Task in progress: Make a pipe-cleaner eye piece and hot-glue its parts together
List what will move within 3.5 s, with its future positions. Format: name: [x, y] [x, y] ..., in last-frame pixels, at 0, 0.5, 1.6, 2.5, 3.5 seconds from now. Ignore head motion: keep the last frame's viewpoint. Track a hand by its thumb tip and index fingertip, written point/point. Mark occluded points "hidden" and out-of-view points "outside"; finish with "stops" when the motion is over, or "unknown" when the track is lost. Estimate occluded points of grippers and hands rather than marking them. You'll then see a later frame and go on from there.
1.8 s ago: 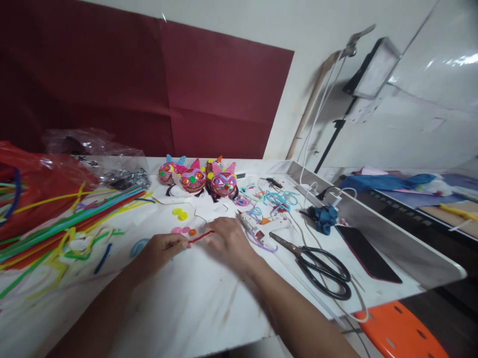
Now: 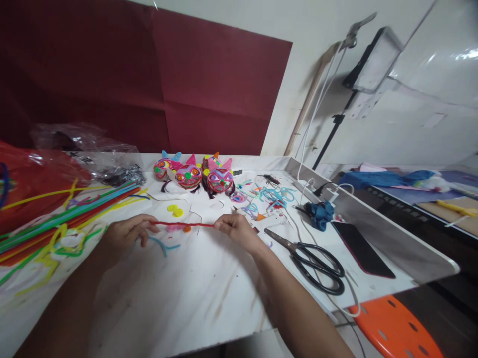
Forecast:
red pipe cleaner: [186, 224] [206, 246] [228, 260] [228, 260] [229, 229]
pink and blue eye piece: [238, 197] [238, 197] hidden [187, 232] [180, 231]
left hand: [149, 222]/[153, 223] [169, 227]/[172, 232] [186, 248]/[190, 255] [185, 232]/[179, 241] [177, 228]/[172, 238]

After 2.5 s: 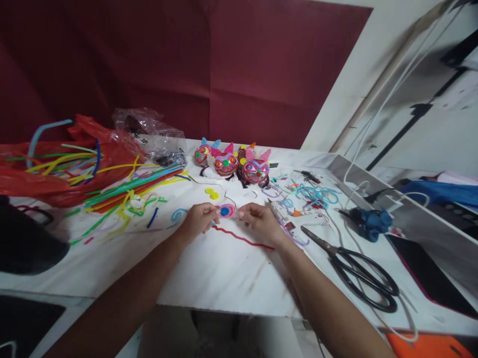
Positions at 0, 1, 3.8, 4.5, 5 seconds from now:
red pipe cleaner: [243, 240] [264, 217] [284, 237] [284, 237] hidden
pink and blue eye piece: [226, 211] [221, 209] hidden [264, 205] [263, 210]
thin wire: [226, 195] [226, 195] [236, 205] [232, 215] [232, 213]
left hand: [224, 210]/[218, 218] [217, 206]/[211, 215] [235, 216]/[239, 209] [235, 225]/[243, 223] [225, 219]/[227, 206]
right hand: [237, 216]/[239, 217] [267, 213]/[261, 214] unknown

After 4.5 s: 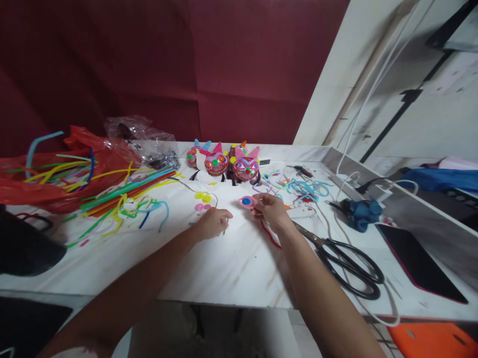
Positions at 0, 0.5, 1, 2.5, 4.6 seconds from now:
orange disc: [207, 207] [212, 210] hidden [193, 209] hidden
pink and blue eye piece: [246, 202] [248, 206] [254, 201] [236, 214] [233, 214]
yellow disc: [207, 199] [208, 201] [202, 202] [189, 198] [189, 198]
left hand: [224, 223]/[232, 220] [216, 218]/[217, 205] [204, 210]/[210, 203] [225, 231]/[229, 224] [218, 212]/[222, 215]
right hand: [251, 201]/[253, 199] [253, 206]/[254, 203] [258, 199]/[260, 199] [247, 213]/[246, 214] [225, 234]/[225, 239]

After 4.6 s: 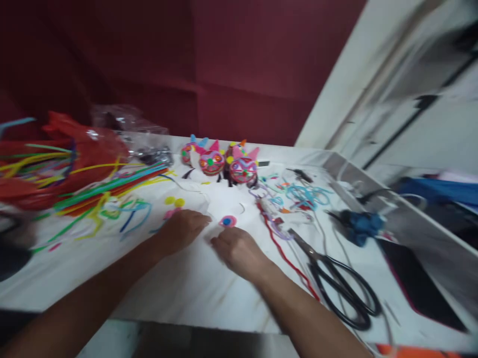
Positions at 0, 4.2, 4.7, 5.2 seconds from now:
tangled red pipe cleaner: hidden [306, 190] [299, 179] [268, 203]
left hand: [210, 219]/[215, 221] [214, 224]/[216, 231] [212, 226]/[214, 232] [219, 223]/[224, 224]
right hand: [216, 244]/[217, 249] [311, 188]/[305, 191] [304, 174]/[304, 176] [275, 203]/[278, 201]

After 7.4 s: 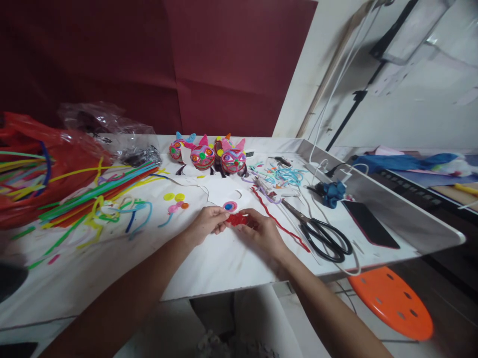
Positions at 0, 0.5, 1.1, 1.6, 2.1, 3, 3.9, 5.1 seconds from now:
tangled red pipe cleaner: [237, 220] [230, 217] [234, 212] [228, 208] [238, 210] [248, 220] [236, 234] [247, 229]
left hand: [235, 215]/[229, 219] [239, 218]/[233, 222] [235, 210]/[229, 215] [232, 204]/[225, 211] [229, 207]/[225, 212] [244, 222]/[240, 221] [245, 220]/[240, 231] [248, 232]/[241, 241]
right hand: [238, 226]/[238, 216] [237, 224]/[234, 216] [244, 206]/[247, 226] [227, 221]/[228, 231] [257, 217]/[260, 231] [269, 222]/[267, 218] [243, 240]/[243, 236] [260, 229]/[251, 227]

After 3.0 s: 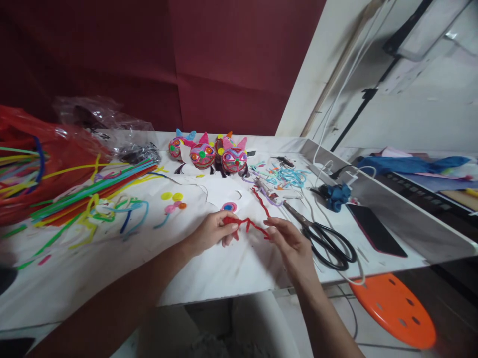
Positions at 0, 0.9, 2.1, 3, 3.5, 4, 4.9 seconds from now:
tangled red pipe cleaner: [247, 224] [234, 238] [245, 233] [244, 253] [246, 238] [259, 196] [262, 201]
left hand: [243, 226]/[239, 224] [243, 225]/[238, 236] [246, 238]/[239, 246] [242, 255]/[237, 264] [236, 237]/[230, 243] [227, 200]/[217, 191] [234, 227]/[233, 228]
right hand: [269, 227]/[267, 222] [241, 245]/[241, 240] [259, 233]/[250, 231] [258, 256]/[248, 252] [259, 241]/[255, 248] [266, 201]/[259, 204] [275, 203]/[267, 206]

